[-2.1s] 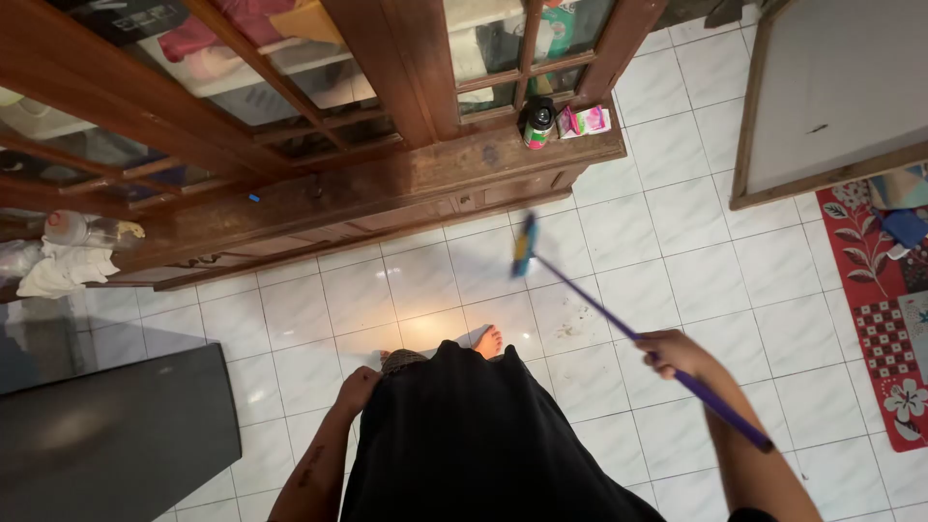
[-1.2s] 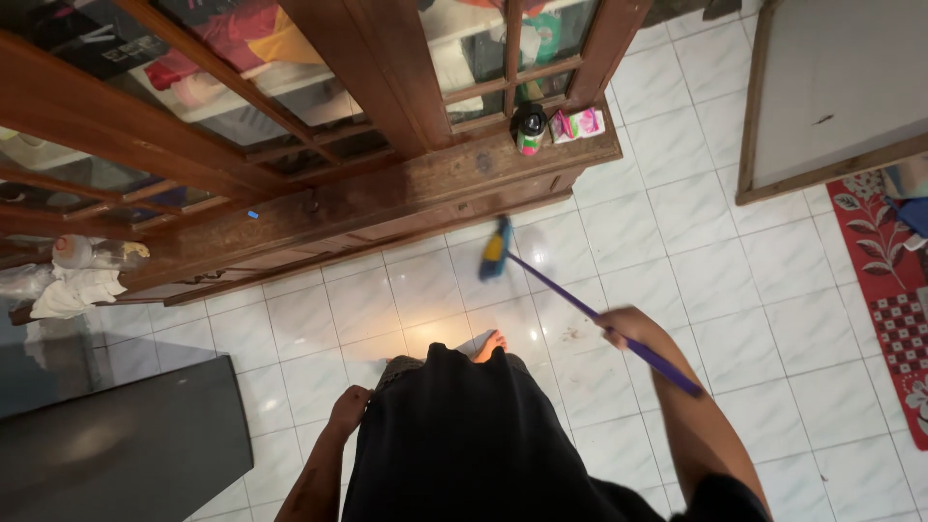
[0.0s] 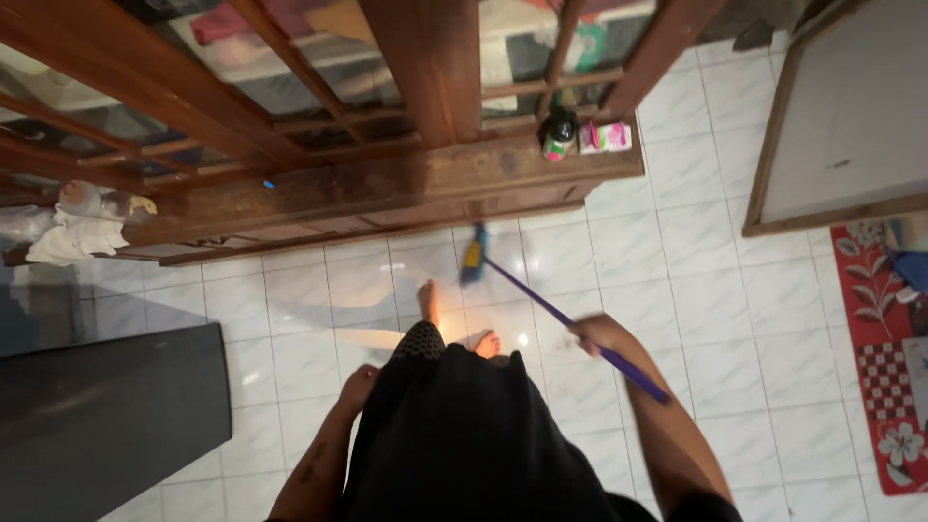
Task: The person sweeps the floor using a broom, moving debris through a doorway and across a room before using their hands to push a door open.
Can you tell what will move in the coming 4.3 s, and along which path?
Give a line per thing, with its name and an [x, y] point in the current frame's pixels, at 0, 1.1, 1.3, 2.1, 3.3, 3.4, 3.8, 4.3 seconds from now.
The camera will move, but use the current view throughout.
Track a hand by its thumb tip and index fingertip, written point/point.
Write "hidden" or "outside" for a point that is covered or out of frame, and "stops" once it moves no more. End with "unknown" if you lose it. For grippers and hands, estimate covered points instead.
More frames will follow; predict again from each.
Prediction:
purple-handled broom with blue and yellow head: [548, 307] [541, 309] [596, 315] [647, 368] [556, 415] [570, 395] [645, 332] [649, 383]
left hand: [384, 363]/[381, 369] [381, 360]/[383, 359] [371, 367]/[364, 375] [576, 388]/[595, 357] [563, 394]/[554, 393] [577, 376]/[578, 374] [635, 319]/[628, 303] [636, 360]/[621, 335]
right hand: [571, 327]/[578, 339] [562, 330]/[563, 336] [617, 339]/[617, 348] [670, 398]/[651, 395] [528, 373]/[534, 388] [550, 353]/[558, 367] [613, 288]/[602, 297] [587, 332]/[585, 343]

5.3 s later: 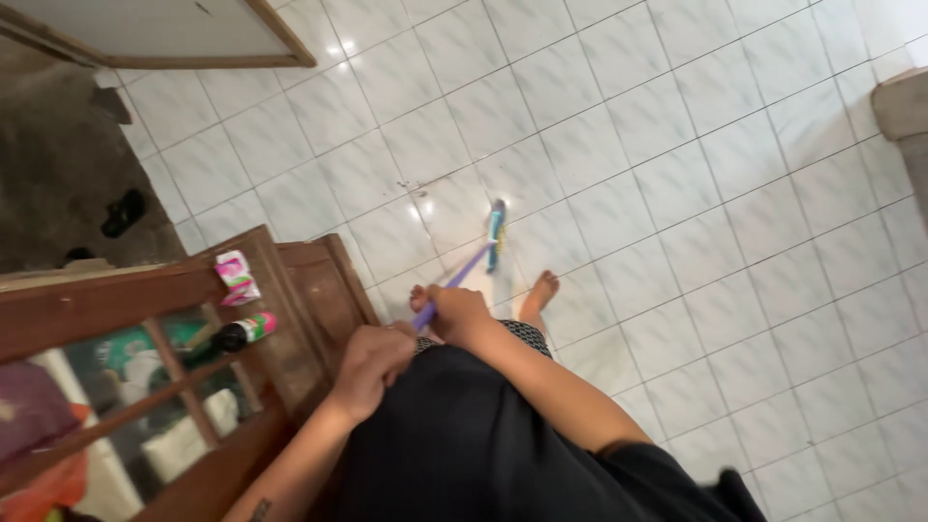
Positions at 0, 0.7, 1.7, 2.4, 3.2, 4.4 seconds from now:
purple-handled broom with blue and yellow head: [458, 277] [662, 225] [759, 225] [653, 194] [714, 177] [768, 13]
left hand: [404, 340]/[390, 373] [647, 256]/[635, 272] [755, 274]/[724, 275] [621, 211]/[619, 235] [718, 221]/[695, 249] outside/[787, 35]
right hand: [418, 307]/[420, 299] [604, 254]/[615, 247] [686, 248]/[700, 251] [582, 221]/[594, 223] [650, 212]/[658, 217] [679, 89]/[689, 90]

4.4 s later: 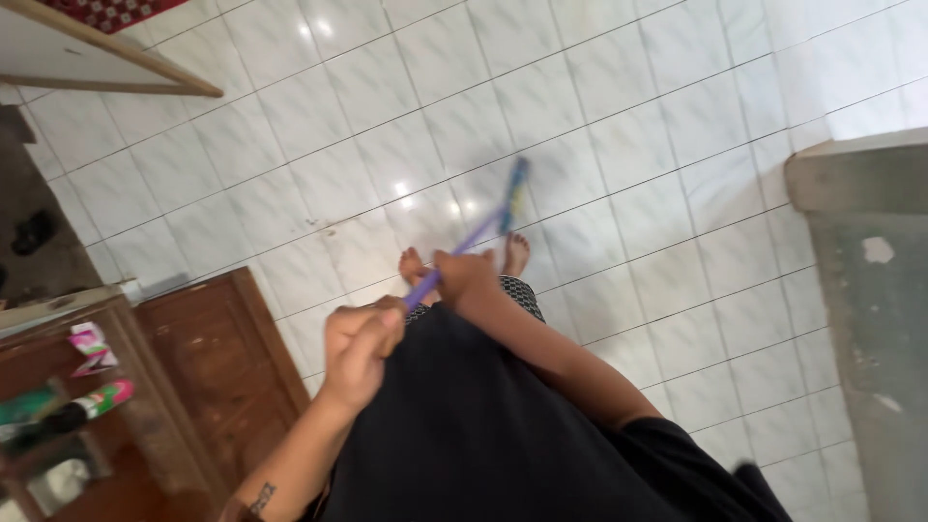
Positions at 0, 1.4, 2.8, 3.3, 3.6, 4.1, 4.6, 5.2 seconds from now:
purple-handled broom with blue and yellow head: [464, 246] [500, 215] [478, 202] [632, 174] [568, 178] [445, 214] [650, 172] [570, 150]
left hand: [386, 309]/[371, 353] [471, 295]/[470, 340] [496, 251]/[498, 287] [591, 210]/[575, 237] [537, 204]/[538, 230] [474, 257]/[471, 296] [624, 195]/[610, 223] [515, 191]/[522, 198]
right hand: [424, 276]/[441, 272] [465, 270]/[461, 256] [447, 256]/[465, 252] [579, 209]/[599, 205] [524, 218]/[538, 214] [425, 262]/[438, 257] [604, 205]/[612, 200] [523, 187]/[535, 184]

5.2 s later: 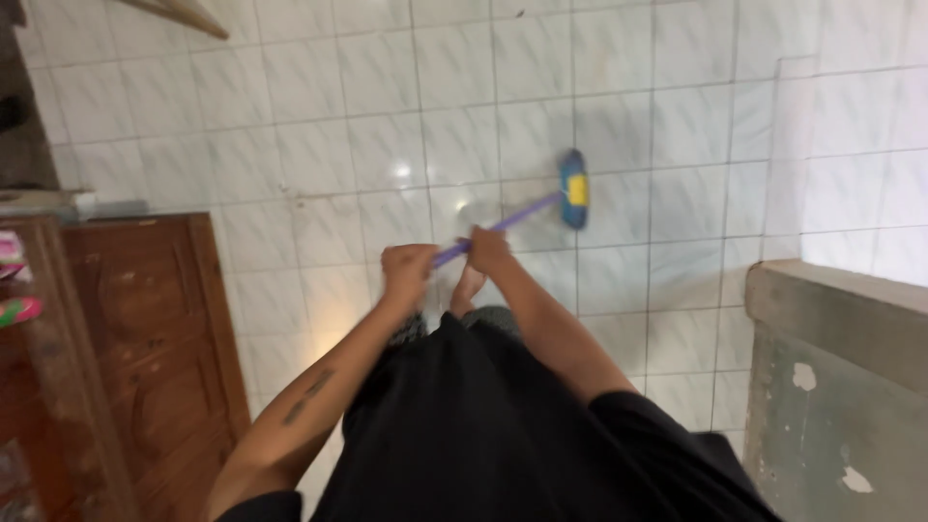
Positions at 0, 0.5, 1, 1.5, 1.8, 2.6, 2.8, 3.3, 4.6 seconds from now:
purple-handled broom with blue and yellow head: [508, 222] [395, 218] [575, 189] [377, 98] [349, 74] [684, 53] [635, 39] outside outside
left hand: [431, 252]/[437, 260] [378, 282]/[359, 321] [513, 192]/[497, 219] [326, 103]/[307, 150] [317, 99]/[291, 142] [639, 50]/[621, 82] [571, 32]/[575, 43] outside/[572, 29] outside/[525, 22]
right hand: [462, 238]/[476, 237] [362, 248]/[381, 253] [538, 207]/[552, 211] [341, 148]/[362, 156] [327, 130]/[350, 139] [618, 96]/[631, 103] [576, 87]/[581, 91] [494, 46]/[508, 59] [472, 54]/[493, 62]

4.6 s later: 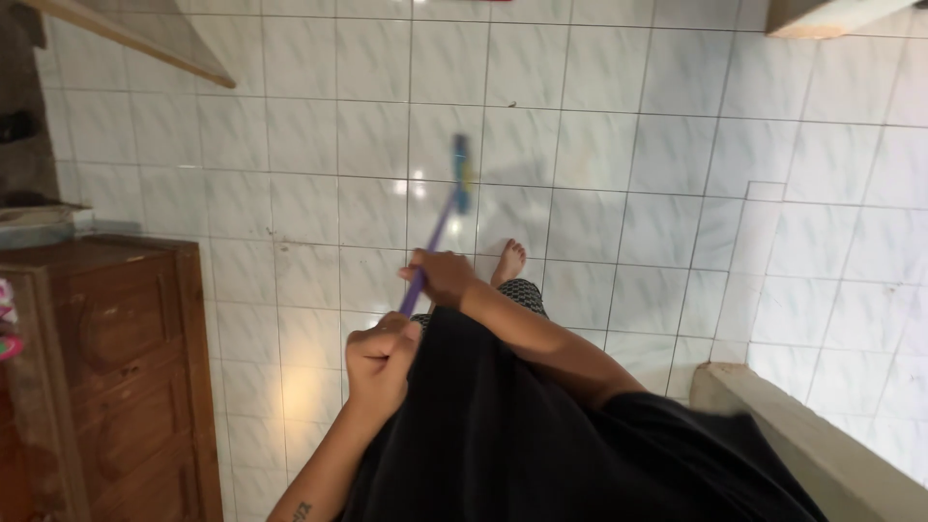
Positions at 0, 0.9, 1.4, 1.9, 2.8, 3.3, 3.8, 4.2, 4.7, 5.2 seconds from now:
purple-handled broom with blue and yellow head: [434, 242] [379, 282] [356, 278] [361, 280] [370, 270] [485, 294] [295, 252] [319, 240] [552, 179] [373, 141]
left hand: [415, 326]/[396, 362] [316, 315]/[297, 344] [318, 323]/[308, 347] [323, 331]/[305, 358] [322, 315]/[321, 335] [410, 303]/[395, 321] [271, 291]/[259, 328] [270, 310]/[243, 348] [518, 199]/[514, 214] [395, 171]/[403, 211]
right hand: [401, 273]/[422, 274] [355, 299]/[368, 293] [352, 299]/[354, 282] [361, 302]/[371, 297] [368, 298]/[375, 289] [452, 299]/[466, 302] [297, 271]/[299, 273] [315, 283]/[337, 275] [515, 209]/[532, 211] [365, 200]/[390, 199]

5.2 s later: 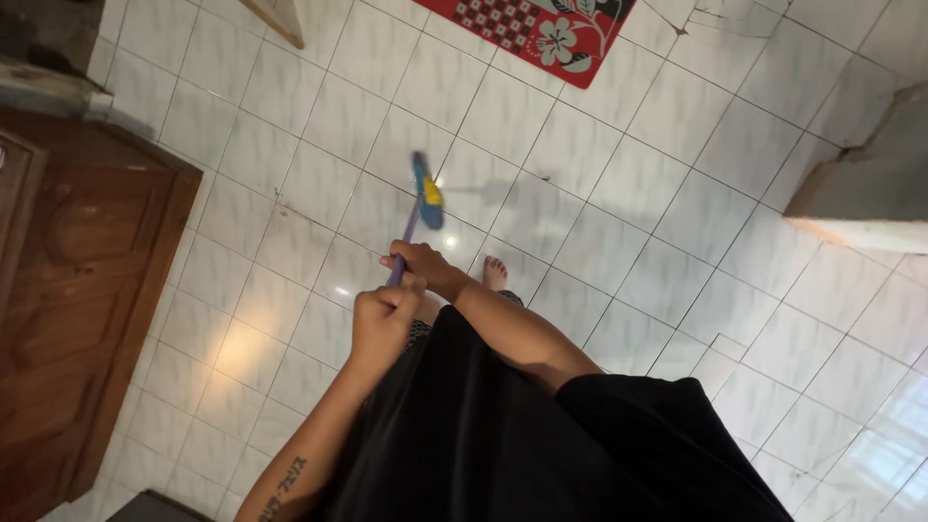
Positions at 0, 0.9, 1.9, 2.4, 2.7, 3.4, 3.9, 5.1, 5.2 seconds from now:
purple-handled broom with blue and yellow head: [409, 229] [500, 209] [491, 319] [336, 275] [234, 247] [496, 159] [287, 62] [239, 196] [235, 222]
left hand: [417, 284]/[410, 319] [431, 249]/[434, 272] [436, 320]/[430, 339] [269, 315]/[264, 334] [195, 302]/[182, 331] [448, 178]/[443, 198] [236, 83]/[239, 124] [218, 234]/[245, 254] [232, 250]/[260, 279]
right hand: [380, 263]/[402, 268] [472, 245]/[481, 238] [467, 325]/[479, 321] [334, 284]/[350, 284] [253, 261]/[259, 267] [474, 192]/[488, 188] [297, 126]/[313, 127] [312, 229]/[317, 221] [321, 237]/[310, 237]

